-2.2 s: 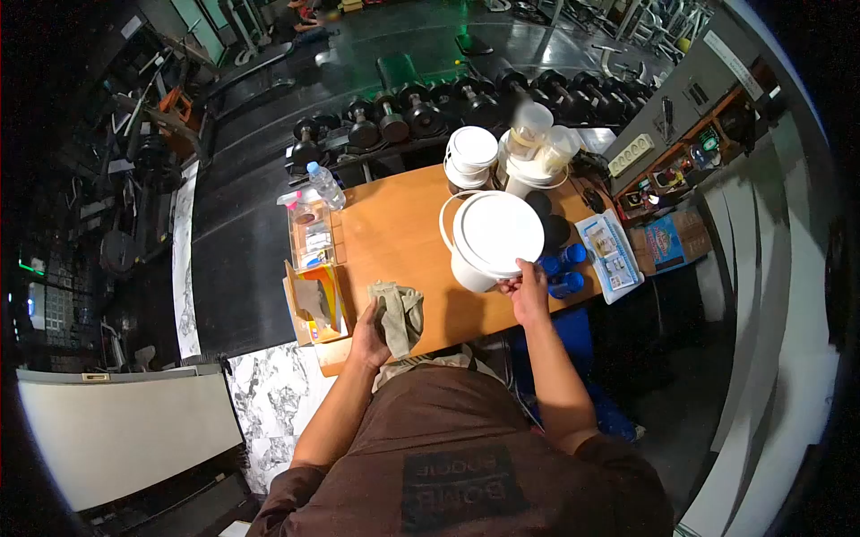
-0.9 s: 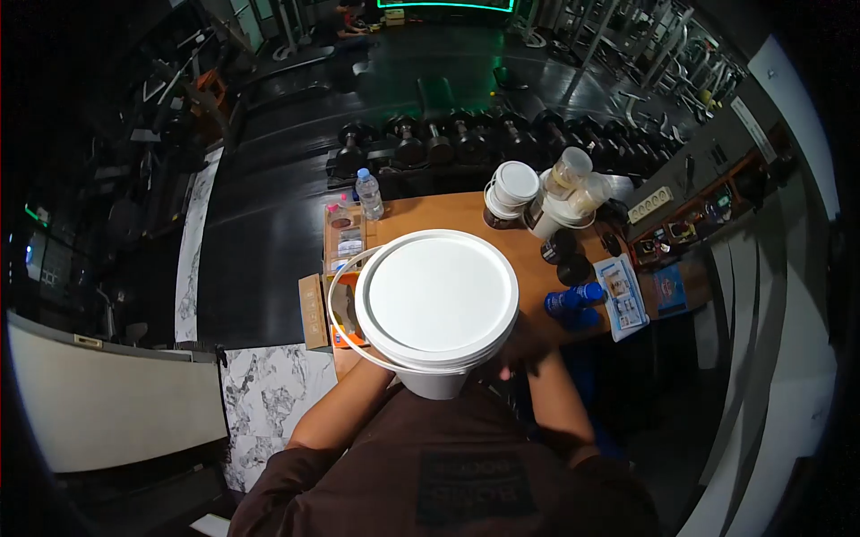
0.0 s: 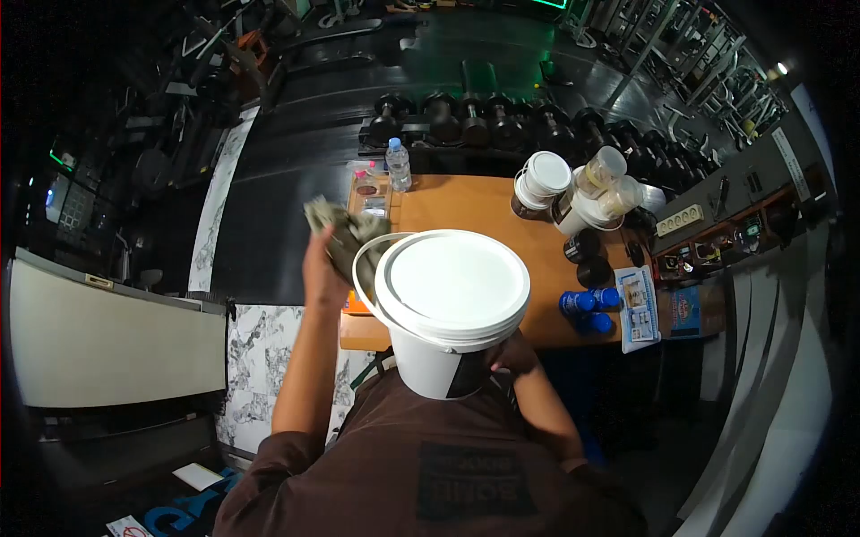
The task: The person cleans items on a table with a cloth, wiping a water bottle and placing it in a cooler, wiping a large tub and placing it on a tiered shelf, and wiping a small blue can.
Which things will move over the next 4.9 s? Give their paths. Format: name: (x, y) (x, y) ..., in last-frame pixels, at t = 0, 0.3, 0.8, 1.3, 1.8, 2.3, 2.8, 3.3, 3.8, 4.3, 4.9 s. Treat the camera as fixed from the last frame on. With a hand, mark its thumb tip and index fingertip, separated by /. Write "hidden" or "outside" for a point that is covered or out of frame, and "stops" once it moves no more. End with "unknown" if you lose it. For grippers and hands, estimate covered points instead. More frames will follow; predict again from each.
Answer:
large white tub with black label: (449, 311) (447, 321) (450, 325) (461, 321) (450, 315) (437, 316) (446, 313) (436, 303) (443, 304) (451, 288) (463, 281)
grey-green cloth: (347, 235) (431, 246) (441, 314) (426, 351) (468, 334) (466, 282) (413, 305) (383, 217) (368, 217) (461, 267) (472, 285)
left hand: (327, 222)/(343, 212) (403, 270)/(439, 236) (379, 324)/(432, 310) (375, 354)/(425, 354) (419, 357)/(480, 349) (428, 300)/(480, 276) (362, 320)/(421, 297) (378, 229)/(380, 222) (358, 221)/(365, 204) (461, 305)/(487, 291) (459, 317)/(487, 301)
right hand: (485, 369)/(482, 296) (477, 381)/(472, 293) (479, 401)/(472, 303) (465, 397)/(464, 298) (451, 368)/(457, 291) (485, 394)/(465, 305) (484, 367)/(478, 292) (501, 292)/(459, 288) (517, 311)/(462, 297) (516, 296)/(473, 274) (524, 298)/(491, 277)

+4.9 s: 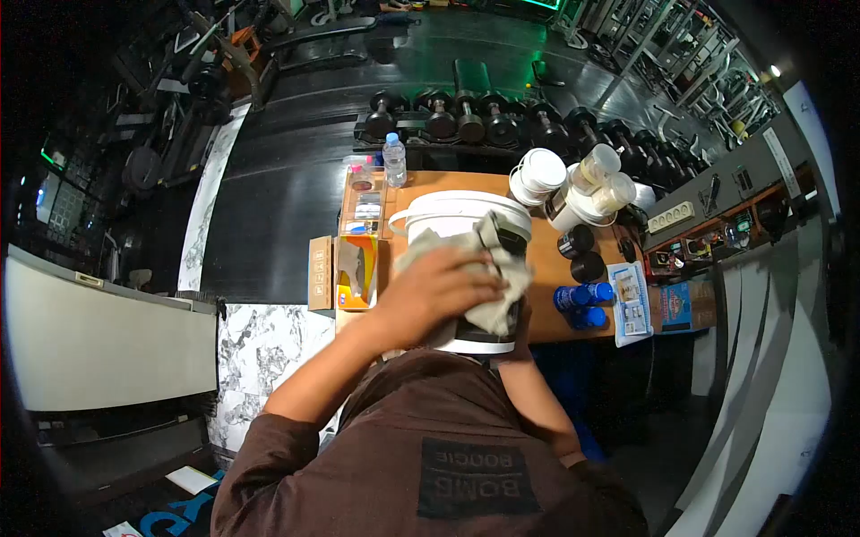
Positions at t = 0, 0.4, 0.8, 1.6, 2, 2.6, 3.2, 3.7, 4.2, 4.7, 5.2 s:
large white tub with black label: (466, 273) (472, 269) (484, 263) (486, 270) (477, 269) (469, 264) (474, 262) (484, 263) (487, 263) (494, 260) (478, 265)
grey-green cloth: (481, 273) (467, 266) (487, 324) (427, 243) (400, 250) (435, 241) (491, 299) (499, 314) (499, 310) (495, 305) (407, 235)
left hand: (469, 304)/(496, 289) (445, 302)/(467, 276) (465, 359)/(504, 339) (424, 273)/(437, 241) (404, 268)/(401, 235) (435, 291)/(454, 240) (464, 326)/(501, 307) (457, 342)/(503, 315) (457, 333)/(504, 309) (449, 337)/(498, 306) (405, 257)/(400, 219)
right hand: (526, 289)/(494, 268) (531, 293)/(494, 272) (537, 285)/(496, 265) (541, 284)/(503, 263) (551, 293)/(510, 271) (548, 288)/(490, 240) (530, 283)/(477, 257) (541, 290)/(501, 267) (535, 291)/(501, 274) (530, 282)/(503, 267) (542, 276)/(498, 258)

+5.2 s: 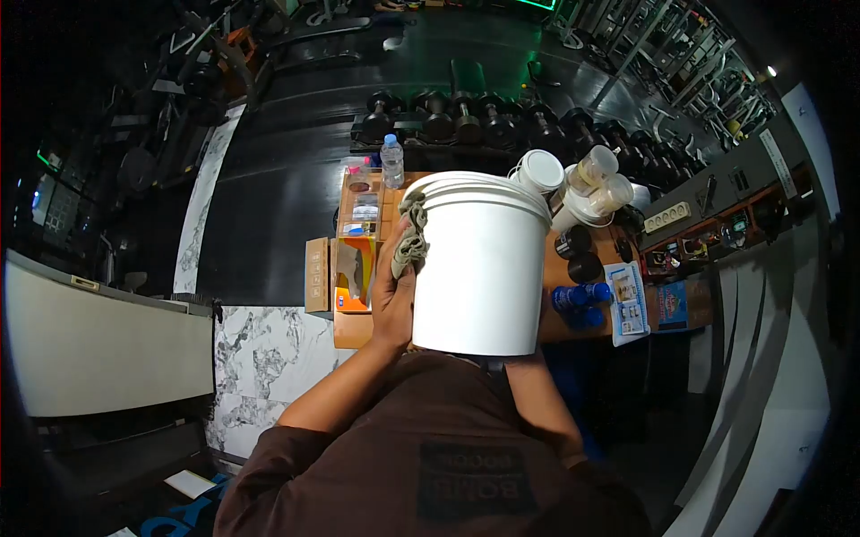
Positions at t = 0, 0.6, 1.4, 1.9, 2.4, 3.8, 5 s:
large white tub with black label: (480, 267) (469, 270) (467, 266) (471, 269) (477, 266) (497, 289) (482, 280)
grey-green cloth: (410, 238) (433, 243) (505, 302) (508, 331) (497, 314) (460, 260) (502, 314)
left hand: (408, 260)/(403, 222) (426, 274)/(437, 228) (488, 326)/(513, 310) (484, 367)/(506, 358) (454, 346)/(505, 323) (461, 302)/(463, 267) (474, 353)/(514, 334)
right hand: (542, 278)/(499, 260) (552, 281)/(487, 250) (529, 284)/(490, 264) (529, 288)/(503, 289) (494, 291)/(475, 275) (554, 288)/(520, 266) (524, 283)/(498, 261)

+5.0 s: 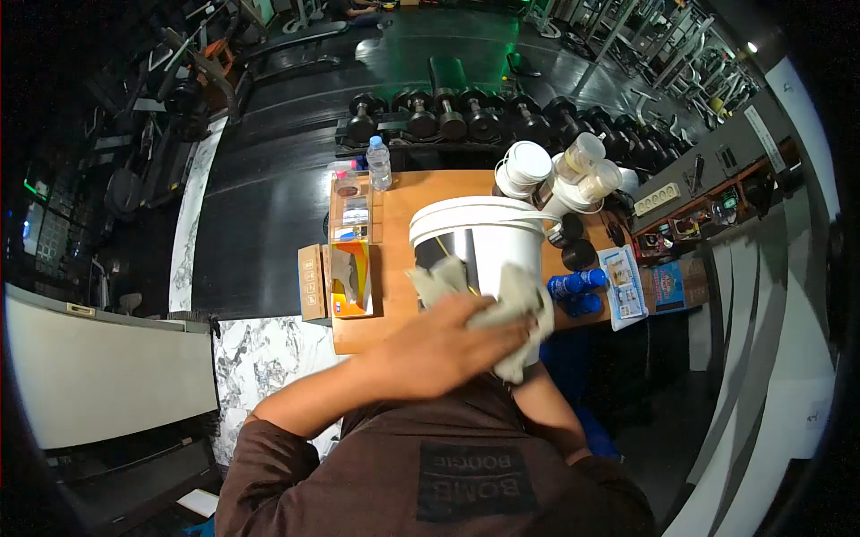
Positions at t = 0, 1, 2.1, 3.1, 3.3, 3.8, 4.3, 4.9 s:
large white tub with black label: (478, 275) (495, 273) (481, 273) (483, 274) (478, 269) (480, 267) (484, 262) (500, 255)
grey-green cloth: (503, 309) (414, 232) (427, 255) (490, 235) (509, 282) (490, 277) (466, 268) (476, 289)
left hand: (478, 350)/(516, 327) (424, 263)/(433, 228) (430, 308)/(440, 254) (468, 277)/(509, 252) (484, 320)/(524, 292) (466, 326)/(515, 289) (451, 307)/(479, 264) (457, 338)/(485, 292)
right hand: (521, 275)/(493, 256) (527, 266)/(497, 245) (550, 282)/(499, 260) (550, 277)/(505, 250) (551, 278)/(512, 256) (540, 275)/(500, 257) stops

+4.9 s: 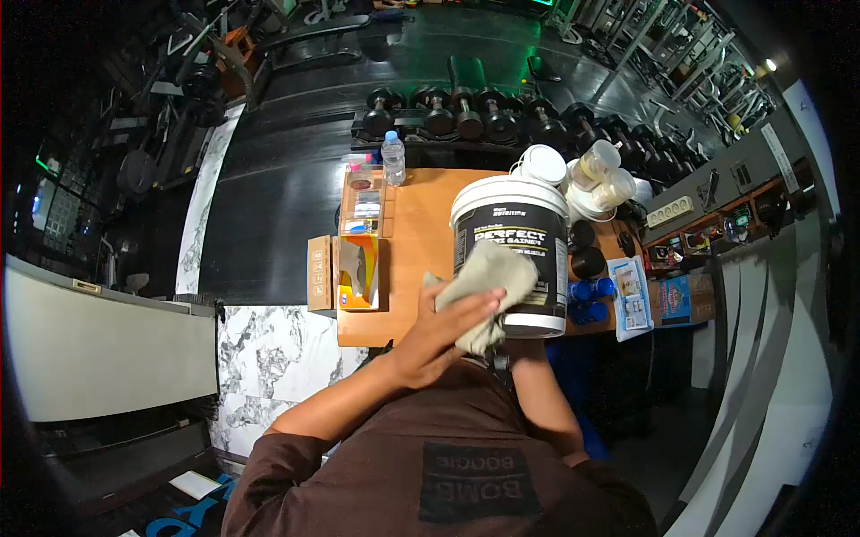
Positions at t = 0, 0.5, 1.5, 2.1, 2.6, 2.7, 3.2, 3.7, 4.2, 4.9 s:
large white tub with black label: (509, 256) (493, 276) (357, 307) (372, 370) (340, 502) (332, 526) outside outside outside outside
grey-green cloth: (484, 289) (417, 275) hidden hidden hidden hidden hidden hidden hidden outside
left hand: (461, 337)/(492, 292) (412, 266)/(426, 259) (334, 287)/(360, 296) (358, 333)/(379, 345) (331, 458)/(361, 453) (333, 488)/(364, 488) outside outside outside outside
right hand: (553, 276)/(514, 256) (555, 291)/(516, 264) (389, 345)/(412, 286) (305, 462)/(414, 440) (251, 526)/outside (247, 536)/outside outside outside outside outside

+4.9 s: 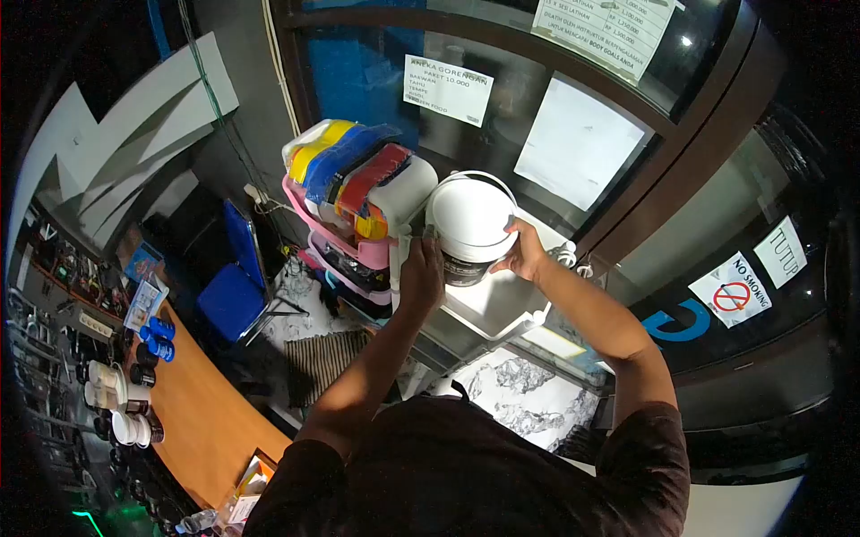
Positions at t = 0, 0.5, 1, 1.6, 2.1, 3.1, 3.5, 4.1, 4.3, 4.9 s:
grey-green cloth: (402, 266) (406, 269) (398, 266) (283, 328) (206, 371) (171, 419) (174, 390) (174, 393) (162, 394) (119, 410)
blue can-shaped cup with white lettering: (159, 346) (159, 346) (159, 346) (159, 346) (159, 346) (159, 346) (158, 351) (148, 375) (133, 377) (134, 377)
left hand: (431, 235)/(428, 236) (426, 239)/(428, 243) (392, 241)/(395, 242) (276, 325)/(280, 320) (187, 370)/(190, 362) (164, 438)/(167, 435) (168, 411)/(172, 407) (169, 416)/(173, 412) (157, 415)/(161, 412) (122, 411)/(119, 421)
right hand: (507, 224)/(492, 221) (504, 225)/(494, 219) (519, 232)/(528, 220) (357, 272)/(354, 265) (220, 276)/(225, 272) (141, 353)/(141, 351) (154, 353)/(143, 350) (139, 370)/(131, 369) (116, 365)/(119, 370) (105, 370)/(124, 392)

